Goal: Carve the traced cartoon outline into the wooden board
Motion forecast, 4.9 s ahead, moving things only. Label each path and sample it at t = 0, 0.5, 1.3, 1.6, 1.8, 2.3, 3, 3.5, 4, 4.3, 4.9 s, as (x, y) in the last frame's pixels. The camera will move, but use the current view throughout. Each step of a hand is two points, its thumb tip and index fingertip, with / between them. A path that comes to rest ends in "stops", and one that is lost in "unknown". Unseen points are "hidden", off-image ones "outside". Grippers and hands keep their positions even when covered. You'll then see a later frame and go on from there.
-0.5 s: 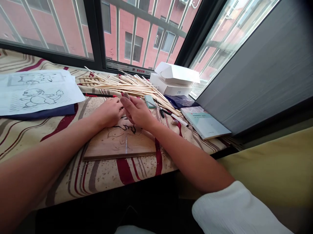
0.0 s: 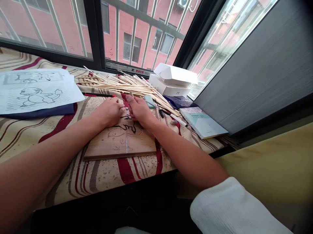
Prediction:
wooden board with cartoon outline: (121, 131) (121, 131) (121, 131) (121, 131) (120, 121) (119, 123) (124, 126) stops
wooden-handled carving knife: (134, 103) (138, 103) (141, 101) (141, 100) (137, 98) (137, 98) (134, 98) (134, 98) (132, 98) (132, 98) (168, 83)
left hand: (124, 109)/(122, 114) (126, 109)/(124, 112) (126, 105)/(122, 104) (121, 105)/(117, 105) (120, 104)/(117, 101) (121, 108)/(119, 107) (128, 112)/(128, 111) (129, 113)/(130, 111) (129, 112)/(130, 113) (129, 112)/(130, 113) (131, 112)/(130, 108)

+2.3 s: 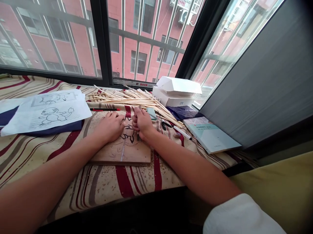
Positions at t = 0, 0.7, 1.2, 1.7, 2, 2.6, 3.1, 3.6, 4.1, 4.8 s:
wooden-handled carving knife: (138, 113) (133, 116) (132, 117) (133, 115) (131, 115) (166, 99) (161, 98) (162, 119) (161, 131) (159, 143)
thin metal needle file: hidden hidden hidden hidden hidden hidden hidden (159, 120) (152, 129) (149, 137)
left hand: (124, 122)/(123, 120) (131, 126)/(131, 124) (131, 126)/(133, 124) (131, 126)/(133, 126) (131, 126)/(133, 126) (133, 126)/(133, 121) (131, 124)/(132, 122) (132, 126)/(133, 120) (129, 124)/(126, 119) (118, 121)/(109, 121)
right hand: (138, 106)/(141, 113) (125, 109)/(137, 123) (127, 116)/(134, 127) (129, 108)/(135, 121) (126, 108)/(134, 122) (173, 85)/(167, 103) (155, 93)/(157, 105) (161, 121)/(162, 122) (160, 134)/(159, 135) (155, 145)/(151, 138)

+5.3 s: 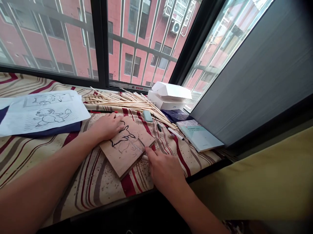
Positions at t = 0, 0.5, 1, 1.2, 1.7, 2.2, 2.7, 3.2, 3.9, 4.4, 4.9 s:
wooden-handled carving knife: (147, 158) (145, 151) (145, 157) (141, 148) (142, 151) (149, 146) (148, 143) (152, 144) (151, 144) (156, 140) (154, 138)
thin metal needle file: (144, 144) (142, 138) (144, 143) (142, 137) (144, 138) (144, 134) stops
right hand: (151, 157)/(145, 147) (149, 151)/(144, 141) (149, 152)/(145, 142) (149, 149)/(143, 139) (149, 148)/(144, 139) (152, 142)/(145, 135) (155, 139)/(147, 134) (155, 139)/(147, 134) (152, 141)/(144, 135) (157, 141)/(146, 136) (156, 139)/(146, 134)

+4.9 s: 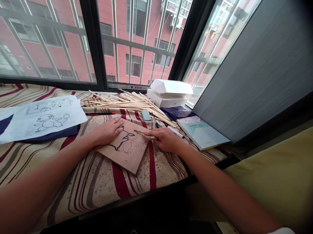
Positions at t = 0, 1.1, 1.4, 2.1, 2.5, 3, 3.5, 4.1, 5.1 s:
wooden-handled carving knife: (153, 138) (146, 147) (141, 144) (140, 149) (136, 146) (143, 149) (148, 140) (150, 145) (138, 153)
right hand: (155, 139)/(144, 134) (150, 147)/(143, 140) (146, 145)/(141, 140) (145, 148)/(142, 140) (144, 145)/(141, 139) (148, 142)/(143, 138) (154, 138)/(145, 134) (155, 143)/(148, 140) (147, 149)/(143, 141)

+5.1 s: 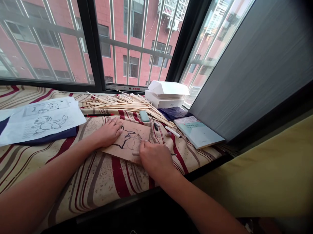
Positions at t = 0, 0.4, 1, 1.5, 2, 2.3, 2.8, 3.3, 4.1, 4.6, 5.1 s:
wooden board with cartoon outline: (126, 140) (126, 140) (126, 140) (128, 138) (121, 136) (116, 137) (116, 136) (113, 138) stops
wooden-handled carving knife: (136, 153) (136, 148) (145, 140) (151, 123) (144, 126) (147, 138) (137, 139) (125, 141) (127, 148) hidden hidden
thin metal needle file: (142, 139) (141, 135) (142, 132) (152, 118) hidden hidden hidden hidden hidden hidden hidden
green and white eraser: (144, 116) (144, 116) (144, 116) (144, 116) (144, 116) (144, 116) (141, 114) (118, 137) (119, 144) (133, 124) (125, 115)
left hand: (122, 130)/(122, 123) (122, 130)/(122, 123) (122, 130)/(123, 123) (113, 152)/(120, 127) (100, 141)/(113, 120) (96, 130)/(107, 117) (107, 123)/(109, 115) (106, 123)/(111, 116) (108, 127)/(112, 122) (107, 126)/(112, 124) (103, 116)/(110, 117)
right hand: (146, 149)/(142, 141) (144, 145)/(141, 141) (150, 138)/(145, 135) (152, 123)/(152, 124) (147, 129)/(147, 131) (149, 139)/(148, 143) (140, 117)/(143, 115) (122, 139)/(122, 133) (124, 145)/(123, 136) (132, 128)/(132, 125) (122, 117)/(124, 114)

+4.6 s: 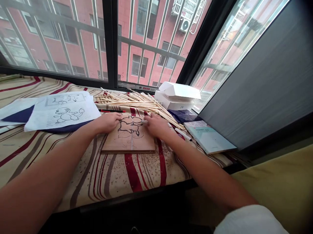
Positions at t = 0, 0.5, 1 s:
green and white eraser: (145, 122) (138, 114) (128, 110)
left hand: (119, 123)/(123, 121) (116, 112)/(121, 113) (110, 104)/(116, 105)
right hand: (143, 126)/(142, 123) (135, 115)/(136, 112) (125, 111)/(128, 110)

